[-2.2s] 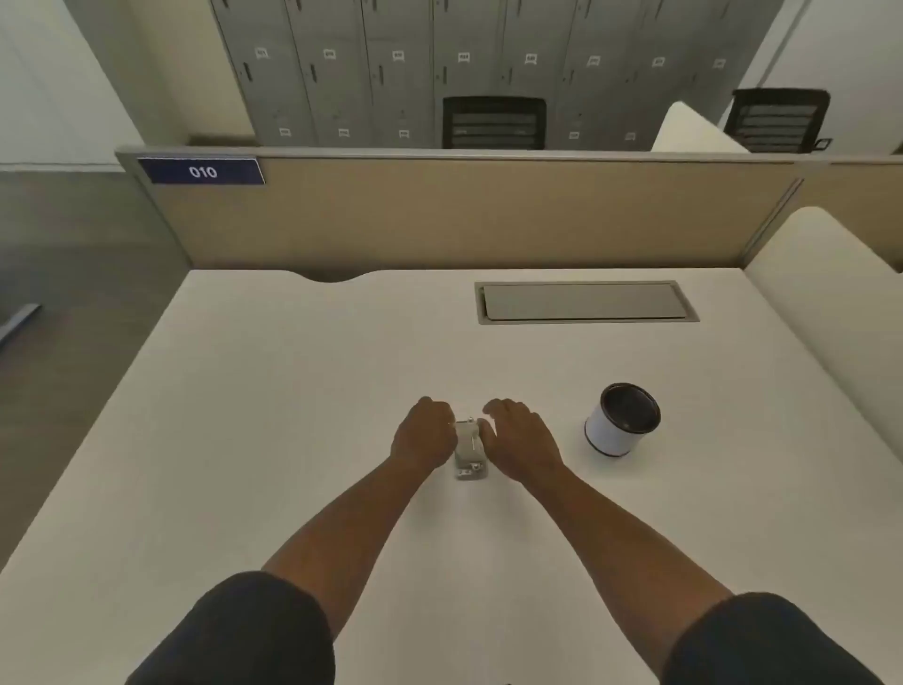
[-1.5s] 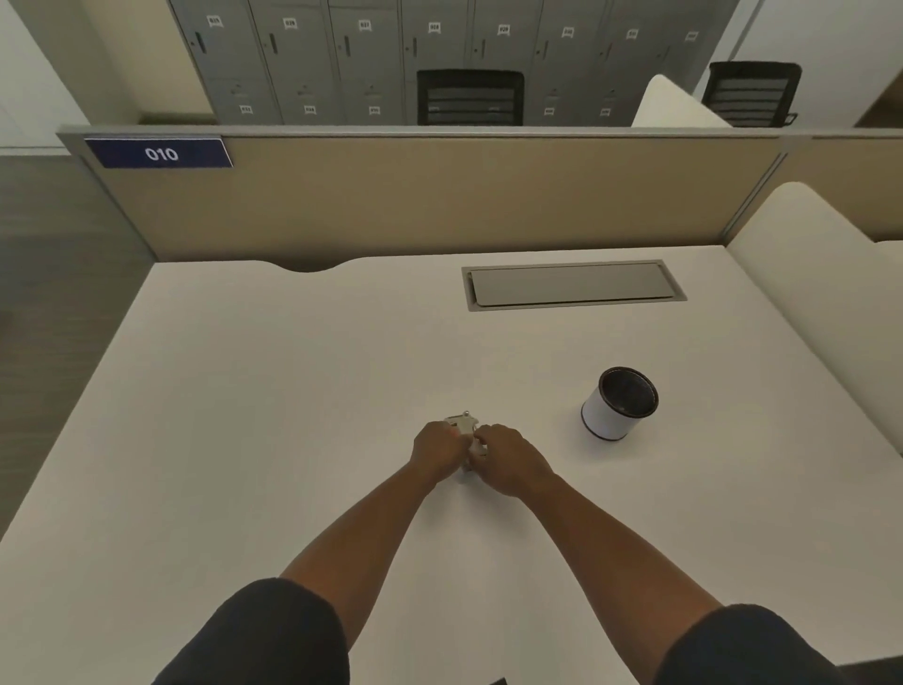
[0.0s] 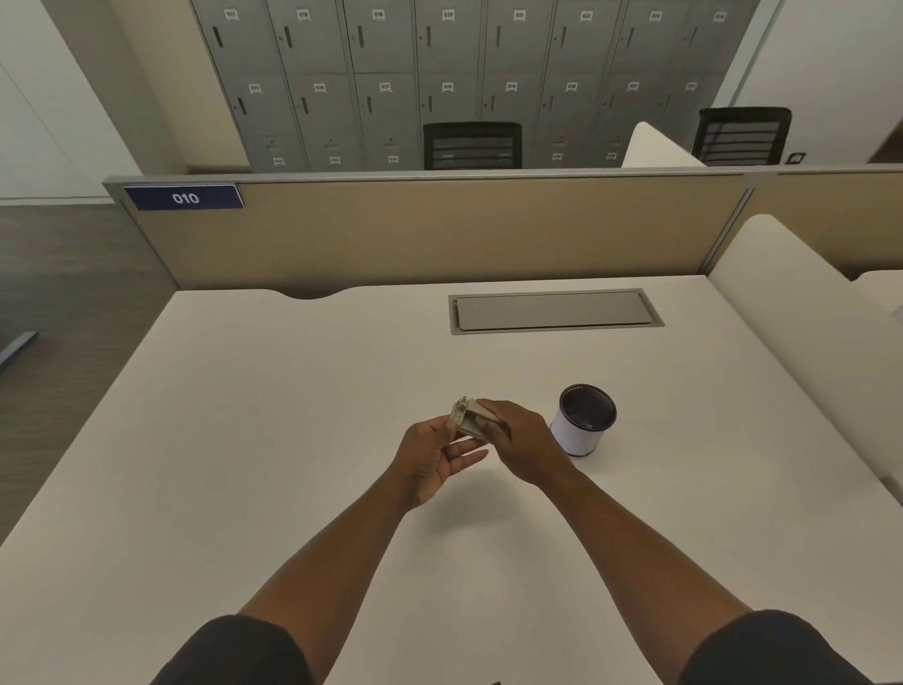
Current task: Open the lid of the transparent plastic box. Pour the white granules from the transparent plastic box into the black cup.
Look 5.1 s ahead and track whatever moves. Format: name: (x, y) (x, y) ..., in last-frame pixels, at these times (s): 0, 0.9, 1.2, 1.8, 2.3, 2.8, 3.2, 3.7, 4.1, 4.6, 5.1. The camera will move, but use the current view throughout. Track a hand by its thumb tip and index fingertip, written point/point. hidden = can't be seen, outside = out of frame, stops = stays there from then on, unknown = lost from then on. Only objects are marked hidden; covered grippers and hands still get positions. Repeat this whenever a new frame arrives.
grey hole punch (box lid): (476, 418) (477, 415) (472, 411) (465, 406) (464, 405) (469, 408) (482, 405) (493, 403) (493, 405) (485, 413) (460, 452)
transparent plastic box: hidden hidden hidden hidden hidden (459, 420) (468, 423) (465, 426) (459, 427) (439, 438) (421, 452)
left hand: (455, 424)/(477, 420) (450, 431)/(473, 421) (458, 420)/(474, 406) (475, 438)/(477, 401) (469, 437)/(472, 401) (475, 444)/(479, 411) (469, 439)/(478, 413) (459, 443)/(471, 414) (452, 444)/(464, 413) (432, 455)/(444, 426) (415, 467)/(427, 439)
right hand: (484, 418)/(477, 401) (503, 415)/(480, 400) (474, 407)/(472, 413) (473, 408)/(472, 412) (467, 403)/(469, 405) (472, 404)/(466, 403) (489, 400)/(481, 417) (509, 399)/(491, 399) (507, 415)/(491, 406) (488, 422)/(484, 419) (457, 459)/(466, 453)

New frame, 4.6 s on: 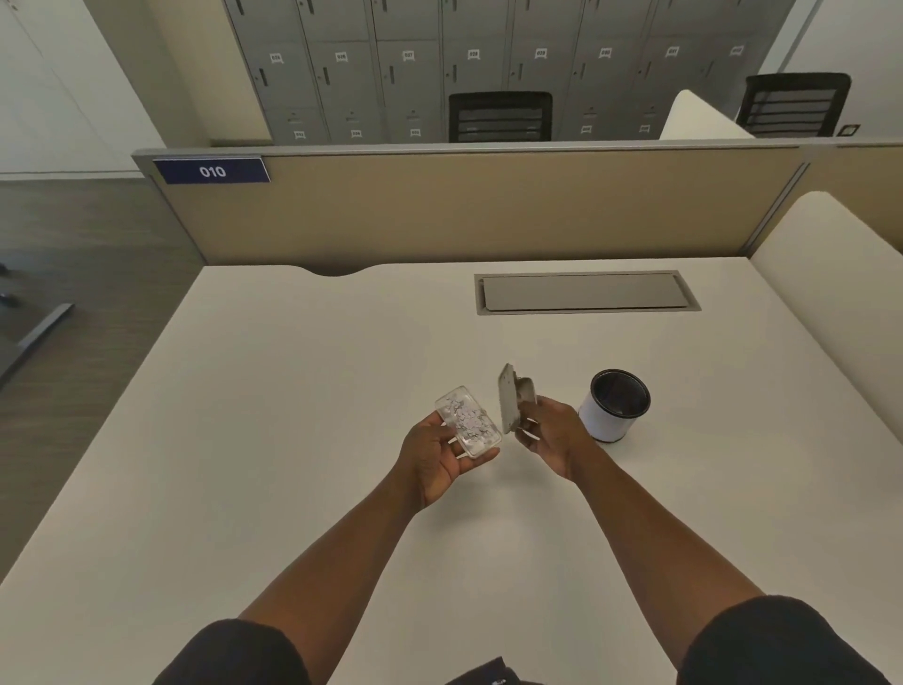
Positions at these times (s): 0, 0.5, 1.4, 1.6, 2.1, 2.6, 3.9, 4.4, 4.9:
grey hole punch (box lid): (514, 397) (486, 434) (499, 463) stops
transparent plastic box: (467, 421) (449, 434) (465, 426) (485, 418) (562, 402) (635, 377) stops
left hand: (460, 438)/(472, 409) (443, 449)/(455, 421) (456, 440)/(467, 412) (477, 433)/(485, 404) (533, 395)/(542, 385) (595, 379)/(598, 374) (605, 377)/(611, 380) (614, 373)/(614, 371) (616, 371)/(615, 377)
right hand: (517, 405)/(512, 402) (484, 442)/(492, 436) (513, 449)/(506, 431) (523, 428)/(516, 429) (596, 417)/(585, 408) (670, 377)/(664, 373) (669, 378)/(659, 372) (664, 379)/(655, 366) (657, 375)/(651, 363)

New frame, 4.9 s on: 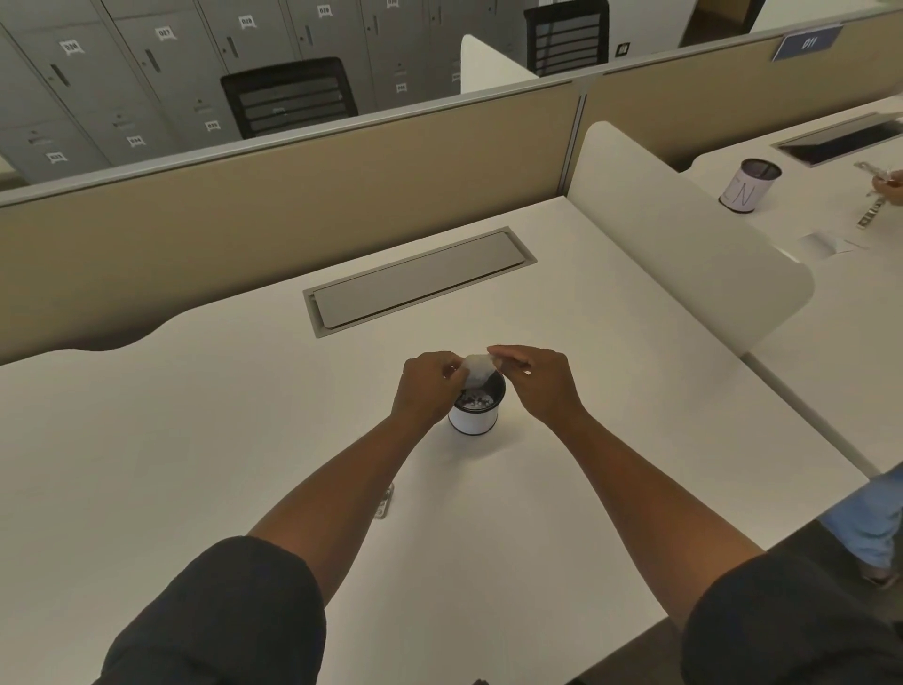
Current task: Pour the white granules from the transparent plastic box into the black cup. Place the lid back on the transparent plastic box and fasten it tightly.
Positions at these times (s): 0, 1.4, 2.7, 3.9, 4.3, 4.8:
grey hole punch (box lid): (384, 503) (384, 503) (384, 503) (384, 503) (349, 485) (365, 469)
transparent plastic box: (478, 371) (476, 369) (474, 372) (291, 478) (263, 510) (265, 522)
left hand: (461, 368)/(464, 372) (458, 368)/(456, 390) (454, 369)/(456, 376) (291, 487)/(288, 484) (264, 520)/(253, 519) (257, 526)/(251, 519)
right hand: (500, 359)/(493, 348) (474, 352)/(495, 347) (494, 370)/(488, 362) (319, 482)/(326, 451) (325, 486)/(333, 482) (381, 501)/(377, 496)

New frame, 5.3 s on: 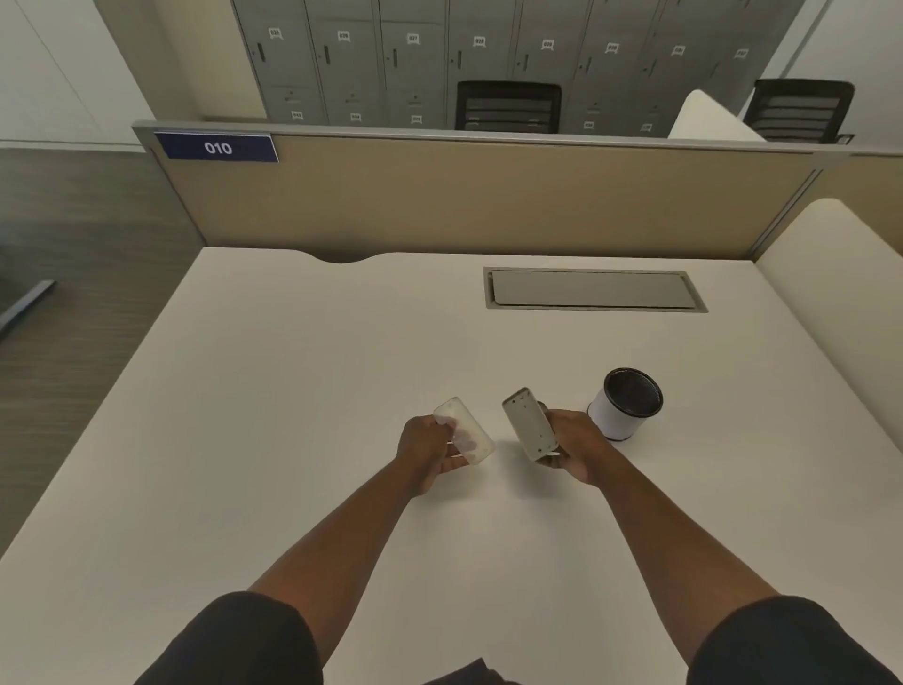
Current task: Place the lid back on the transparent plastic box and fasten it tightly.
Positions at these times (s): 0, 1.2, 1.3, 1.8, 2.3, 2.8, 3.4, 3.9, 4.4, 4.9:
grey hole punch (box lid): (531, 424) (504, 403) (502, 403) (501, 398) (506, 404) (508, 407) (507, 409) (507, 407) (506, 405) (499, 403)
transparent plastic box: (463, 431) (494, 407) (492, 407) (494, 402) (501, 411) (504, 415) hidden hidden hidden hidden
left hand: (453, 427)/(462, 426) (498, 418)/(514, 398) (496, 418)/(514, 396) (494, 411)/(516, 394) (498, 415)/(521, 399) (506, 417)/(527, 399) (510, 419)/(529, 406) (510, 416)/(532, 404) (509, 418)/(530, 405) (503, 418)/(515, 405)
right hand: (535, 420)/(526, 425) (499, 406)/(505, 385) (501, 403)/(504, 385) (504, 402)/(508, 380) (507, 401)/(511, 383) (512, 407)/(514, 389) (522, 413)/(517, 388) (526, 411)/(518, 385) (520, 407)/(515, 385) (517, 413)/(502, 387)

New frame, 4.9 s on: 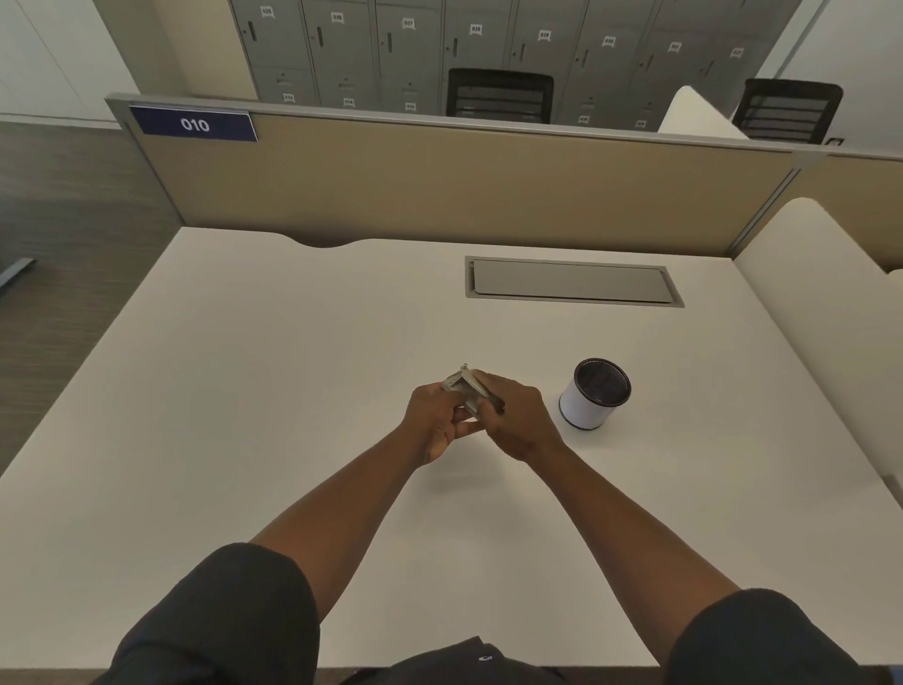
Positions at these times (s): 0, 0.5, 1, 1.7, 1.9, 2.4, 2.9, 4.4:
grey hole punch (box lid): (471, 390) (464, 393) (465, 398) (481, 402) (482, 404) (482, 406) (479, 408) (481, 414)
left hand: (469, 402)/(482, 390) (461, 402)/(467, 383) (468, 404)/(469, 389) (453, 426)/(468, 401) (453, 401)/(466, 388) (451, 390)/(464, 392) (453, 392)/(464, 392) (457, 428)/(478, 414)
right hand: (483, 398)/(470, 373) (488, 413)/(477, 415) (487, 421)/(484, 423) (512, 395)/(501, 400) (512, 396)/(500, 398) (517, 394)/(501, 397) (505, 392)/(494, 396) (503, 402)/(499, 403)

